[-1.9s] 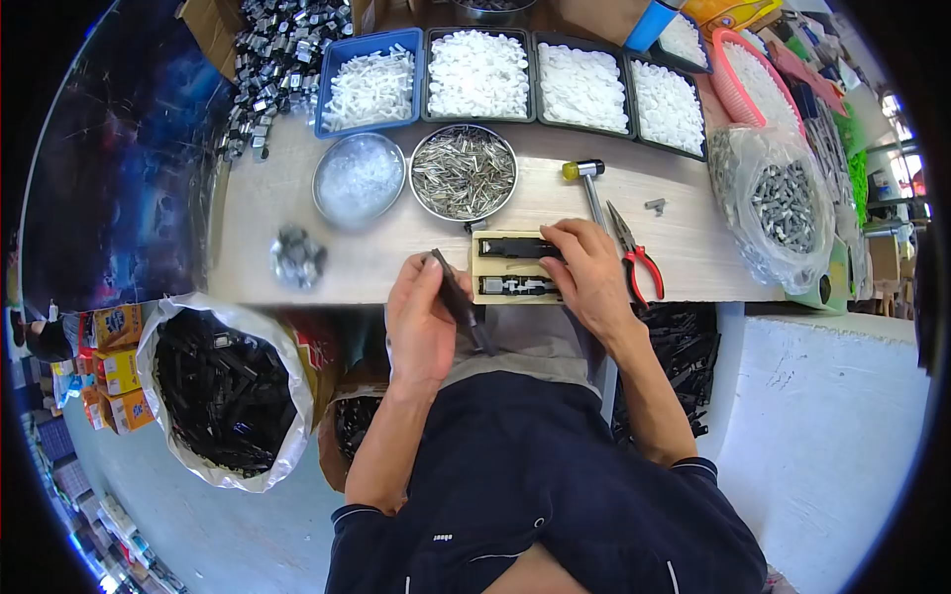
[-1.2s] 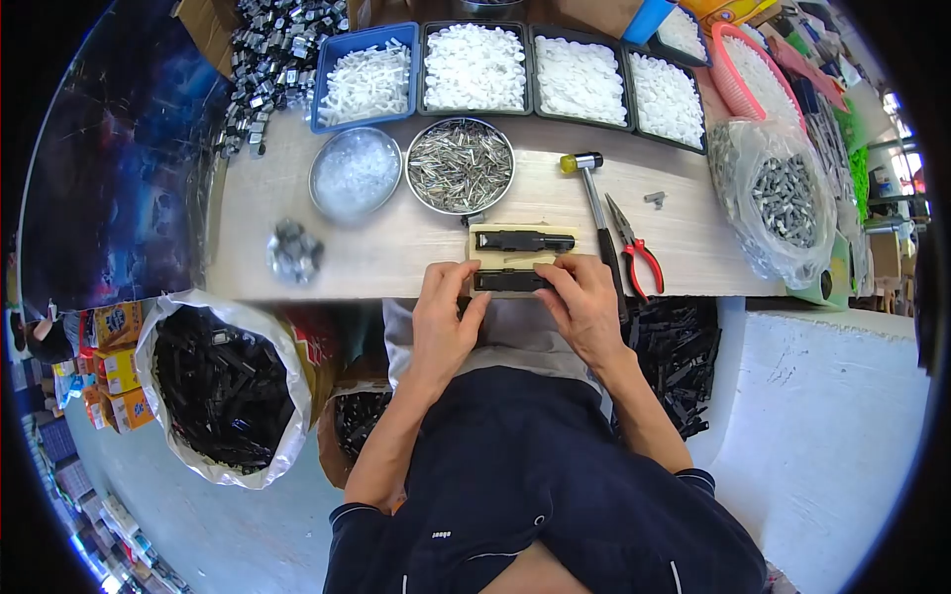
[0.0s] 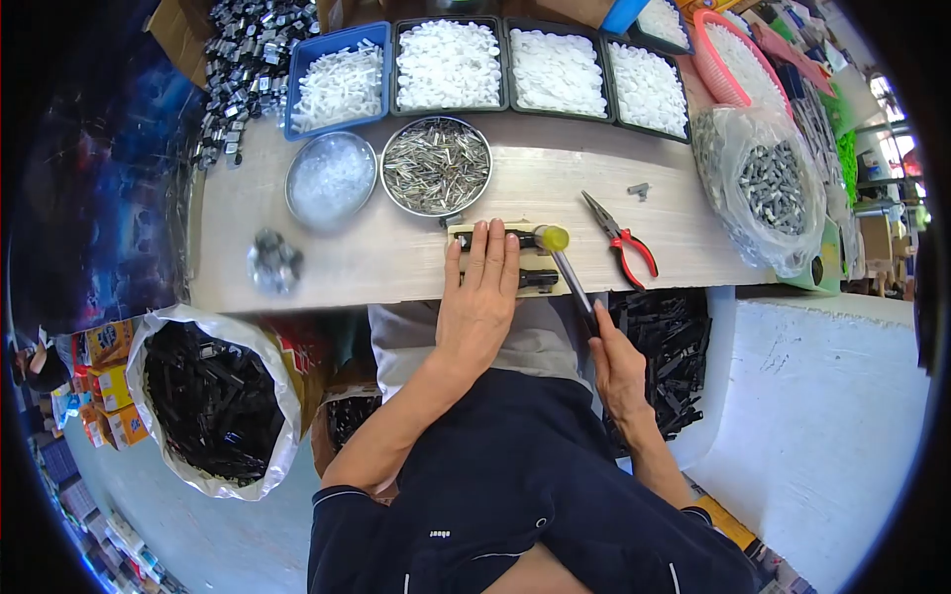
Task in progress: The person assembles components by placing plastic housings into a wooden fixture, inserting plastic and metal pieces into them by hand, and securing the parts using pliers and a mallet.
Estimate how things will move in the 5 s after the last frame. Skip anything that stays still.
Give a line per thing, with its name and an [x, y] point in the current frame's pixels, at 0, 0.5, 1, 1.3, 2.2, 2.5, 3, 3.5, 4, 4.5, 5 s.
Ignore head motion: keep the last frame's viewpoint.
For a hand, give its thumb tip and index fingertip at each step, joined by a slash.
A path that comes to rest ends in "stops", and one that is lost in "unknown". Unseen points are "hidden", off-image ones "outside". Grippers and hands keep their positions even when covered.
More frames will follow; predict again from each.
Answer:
yellow-faced mallet: [578, 291] [603, 322] [571, 292] [557, 320] [524, 275] [586, 224] [581, 209] stops
red-handled pliers: [620, 238] [620, 238] [620, 238] [620, 238] [620, 238] [620, 238] [628, 237] [589, 305] [579, 296] [566, 339] [552, 354]
black plastic housing: [508, 239] [508, 239] [508, 239] [508, 239] [508, 239] [508, 239] [508, 239] [508, 239] [524, 237] [486, 311] [481, 331]
left hand: [514, 301]/[509, 238] [510, 302]/[507, 238] [511, 304]/[509, 240] [492, 298]/[477, 247] [429, 310]/[447, 291] [424, 306]/[444, 295] [423, 286]/[442, 281] [453, 257]/[469, 240] [532, 249]/[543, 221] [507, 321]/[502, 308] [518, 349]/[511, 331]
right hand: [595, 342]/[604, 301] [602, 362]/[614, 327] [587, 338]/[594, 300] [574, 357]/[577, 332] [547, 316]/[552, 298] [596, 275]/[603, 241] [630, 258]/[637, 222] [590, 334]/[583, 319] [580, 324]/[575, 309] [578, 367]/[568, 342] [568, 377]/[551, 362]

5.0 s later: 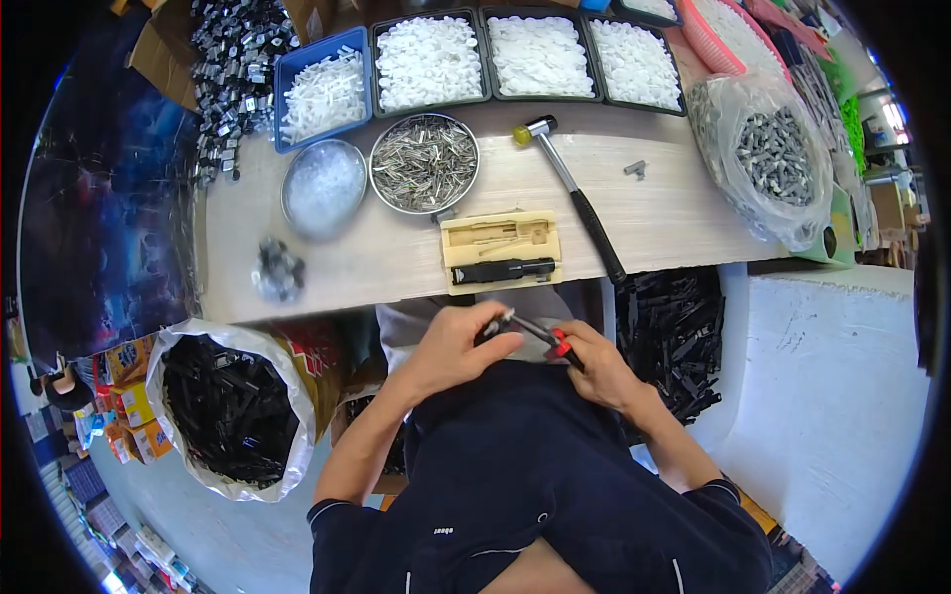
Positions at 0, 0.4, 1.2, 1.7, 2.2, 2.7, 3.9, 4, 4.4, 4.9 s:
red-handled pliers: [554, 343] [558, 333] [596, 309] [595, 303] [588, 306] [605, 297] [662, 191] stops
black plastic housing: [502, 270] [510, 271] [513, 259] [510, 260] [492, 270] [444, 344] hidden hidden hidden hidden
left hand: [516, 341]/[510, 323] [495, 289]/[496, 268] [518, 273]/[517, 246] [514, 271]/[516, 245] [528, 277]/[525, 265] [469, 341]/[463, 335] [255, 375]/[242, 362] [245, 383]/[236, 371] [200, 432]/[192, 427] [371, 334]/[361, 319]
right hand: [574, 365]/[554, 351] [568, 367]/[552, 343] [601, 343]/[587, 325] [602, 336]/[592, 322] [597, 343]/[586, 320] [611, 314]/[601, 297] [567, 277]/[547, 269] [564, 277]/[543, 268] [553, 285]/[531, 281] [465, 334]/[458, 297]

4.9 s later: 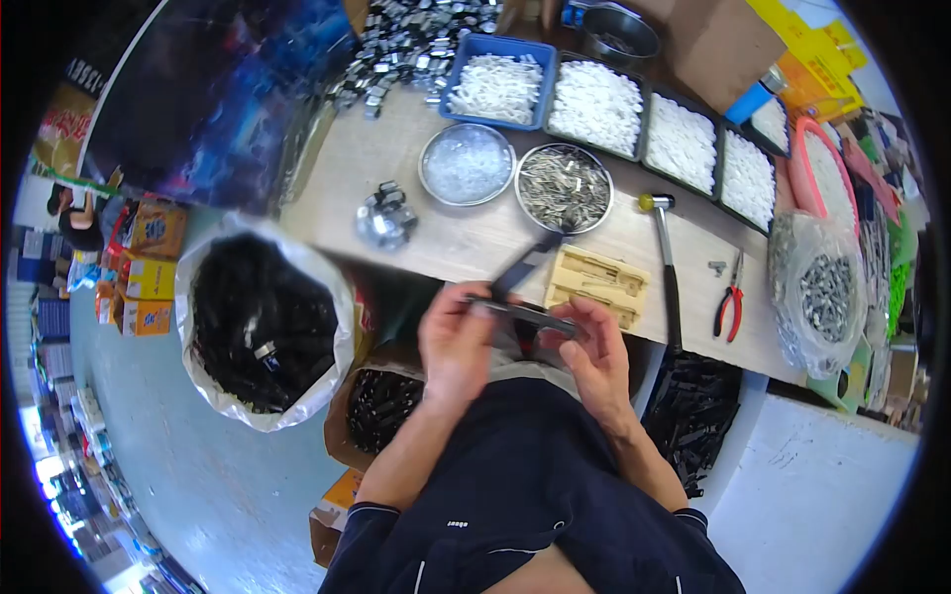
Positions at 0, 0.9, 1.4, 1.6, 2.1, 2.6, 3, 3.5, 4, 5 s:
black plastic housing: [523, 315] [589, 273] [574, 261] [574, 261] [606, 258] stops
black plastic housing: [523, 267] [585, 301] stops
shiny metal cap: hidden hidden hidden hidden [412, 209] [593, 284] [579, 259] stops
shiny metal cap: hidden hidden hidden hidden [402, 217] [549, 292] [547, 278] [563, 293] [575, 294] [573, 293]
left hand: [486, 309]/[482, 293] [548, 328]/[569, 306] [403, 226]/[393, 202] [406, 222]/[399, 202] [419, 219]/[412, 201] [559, 297]/[563, 265] [552, 287]/[556, 267] [566, 299]/[572, 283] [551, 312]/[569, 295] [562, 307]/[570, 294]
right hand: [566, 342]/[572, 309] [594, 274]/[595, 264] [581, 247]/[584, 242] [583, 252]/[582, 242] [522, 297]/[516, 279] [600, 293]/[600, 275] [584, 265]/[586, 251] [580, 270]/[580, 254] [579, 275]/[580, 262] [611, 146]/[602, 133]

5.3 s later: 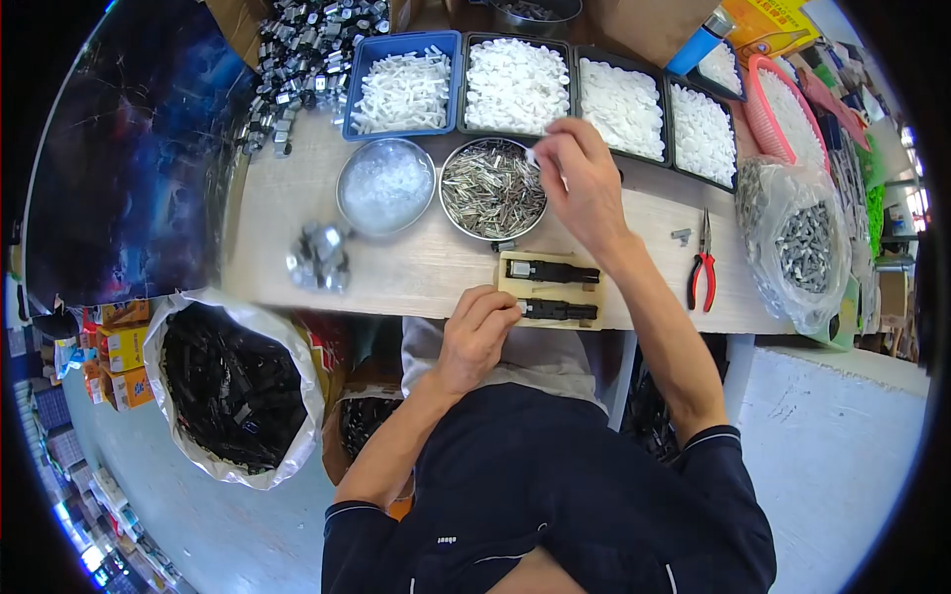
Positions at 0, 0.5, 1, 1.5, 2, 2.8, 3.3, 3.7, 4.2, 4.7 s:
small white plastic piece: [532, 156] [557, 276] [560, 273] [563, 284] [559, 304] [536, 270] stops
small white plastic piece: hidden hidden hidden hidden hidden hidden hidden [562, 111] [547, 295] [546, 315]
thin metal pin: hidden hidden hidden [554, 294] [554, 309] [538, 276] hidden hidden hidden hidden
thin metal pin: hidden hidden hidden hidden hidden hidden hidden hidden [534, 294] [545, 319]
left hand: [513, 322]/[518, 309] [502, 219]/[502, 207] [503, 193]/[499, 189] [554, 298]/[555, 284] [554, 317]/[548, 296] [534, 309]/[534, 304] [543, 302]/[539, 293] [534, 297]/[529, 290] [533, 301]/[524, 283] [540, 315]/[530, 295]
right hand: [547, 159]/[547, 154] [569, 280]/[573, 272] [572, 279]/[575, 270] [571, 286]/[571, 280] [570, 307]/[573, 299] [552, 272]/[551, 263] [553, 261]/[555, 257] [563, 121]/[572, 116] [551, 304]/[555, 291] [548, 322]/[555, 313]

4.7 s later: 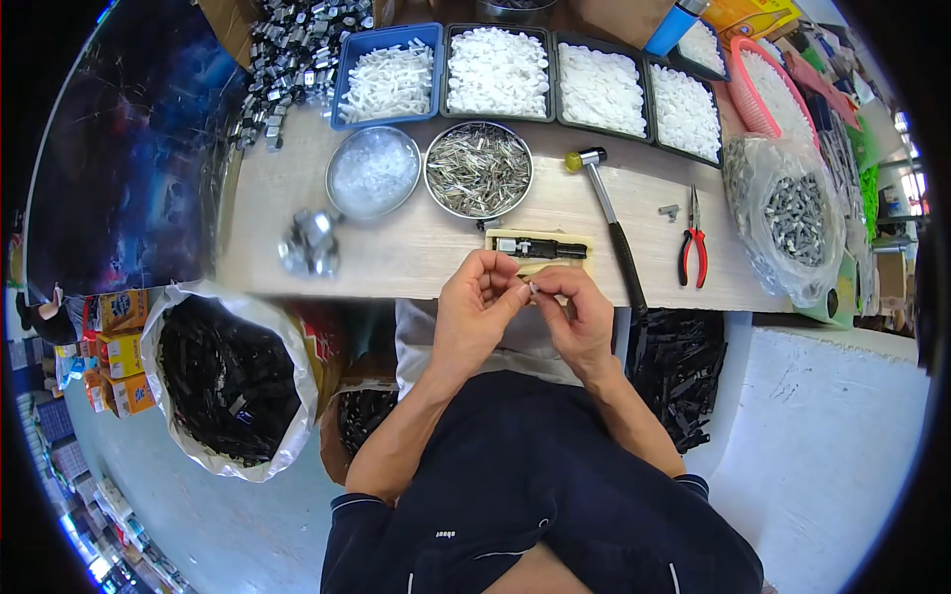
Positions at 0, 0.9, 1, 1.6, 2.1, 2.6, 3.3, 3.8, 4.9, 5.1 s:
small white plastic piece: hidden hidden hidden hidden [586, 96] [597, 117] [522, 292] [534, 290] [532, 250] [532, 247]
thin metal pin: hidden hidden hidden hidden hidden [490, 205] [518, 296] [533, 296] [532, 253] hidden
left hand: [525, 287]/[515, 267] [500, 312]/[507, 301] [508, 320]/[509, 313] [504, 296]/[513, 288] [491, 191]/[490, 180] [487, 212]/[483, 208] [517, 303]/[516, 286] [530, 300]/[528, 282] [543, 313]/[542, 278] [542, 306]/[544, 272]
right hand: [534, 294]/[540, 283] [540, 292]/[540, 285] [536, 290]/[537, 281] [569, 239]/[572, 225] [586, 104]/[587, 89] [586, 114]/[587, 113] [530, 298]/[531, 291] [540, 300]/[547, 290] [543, 261]/[544, 249] [557, 248]/[553, 237]

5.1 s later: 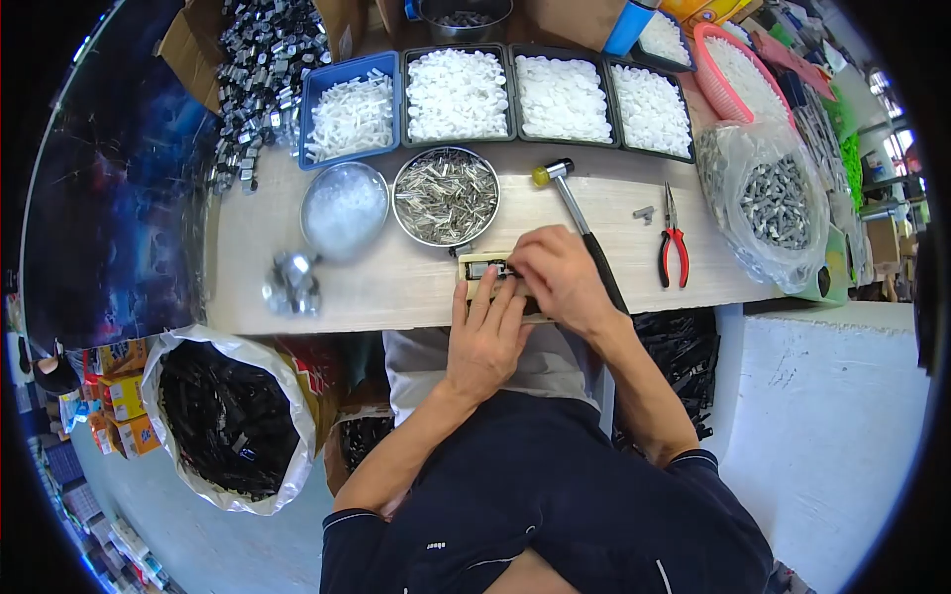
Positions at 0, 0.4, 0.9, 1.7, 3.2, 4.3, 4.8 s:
small white plastic piece: hidden [532, 128] [540, 173] [521, 291] [505, 308] [514, 306] hidden
small white plastic piece: hidden hidden hidden hidden hidden [644, 131] [532, 293]
thin metal pin: hidden hidden [465, 203] [513, 293] [506, 310] hidden hidden
thin metal pin: hidden hidden hidden hidden hidden [499, 303] [520, 301]
left hand: [521, 325]/[518, 292] [466, 208]/[466, 192] [462, 205]/[453, 204] [508, 292]/[507, 300] [518, 352]/[505, 346] [493, 304]/[502, 332] [508, 307]/[507, 305]
right hand: [529, 267]/[523, 257] [535, 133]/[537, 124] [537, 188]/[541, 188] [531, 292]/[529, 289] [517, 319]/[518, 308] [644, 131]/[650, 128] [541, 293]/[542, 292]

